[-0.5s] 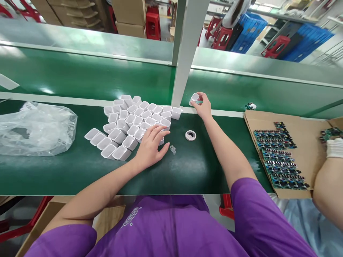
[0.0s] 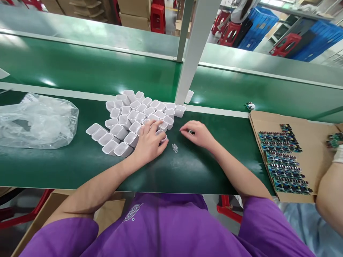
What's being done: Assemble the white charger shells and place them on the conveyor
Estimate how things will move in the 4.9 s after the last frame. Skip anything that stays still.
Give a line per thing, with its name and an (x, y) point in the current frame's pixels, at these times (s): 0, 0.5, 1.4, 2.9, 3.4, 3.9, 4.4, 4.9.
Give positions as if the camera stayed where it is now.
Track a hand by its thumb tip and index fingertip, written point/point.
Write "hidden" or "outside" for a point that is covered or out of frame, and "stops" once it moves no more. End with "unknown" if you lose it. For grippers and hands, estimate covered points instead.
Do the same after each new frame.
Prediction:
white charger shell: (160, 135) (170, 135) (175, 137) (175, 140) (161, 145) (148, 151) (167, 145) (171, 144)
left hand: (165, 138)/(163, 140) (168, 131)/(162, 124) (176, 143)/(178, 136) (182, 151)/(180, 133) unknown
right hand: (182, 130)/(181, 132) (178, 146)/(179, 149) (177, 149)/(175, 149) (184, 145)/(179, 140) unknown

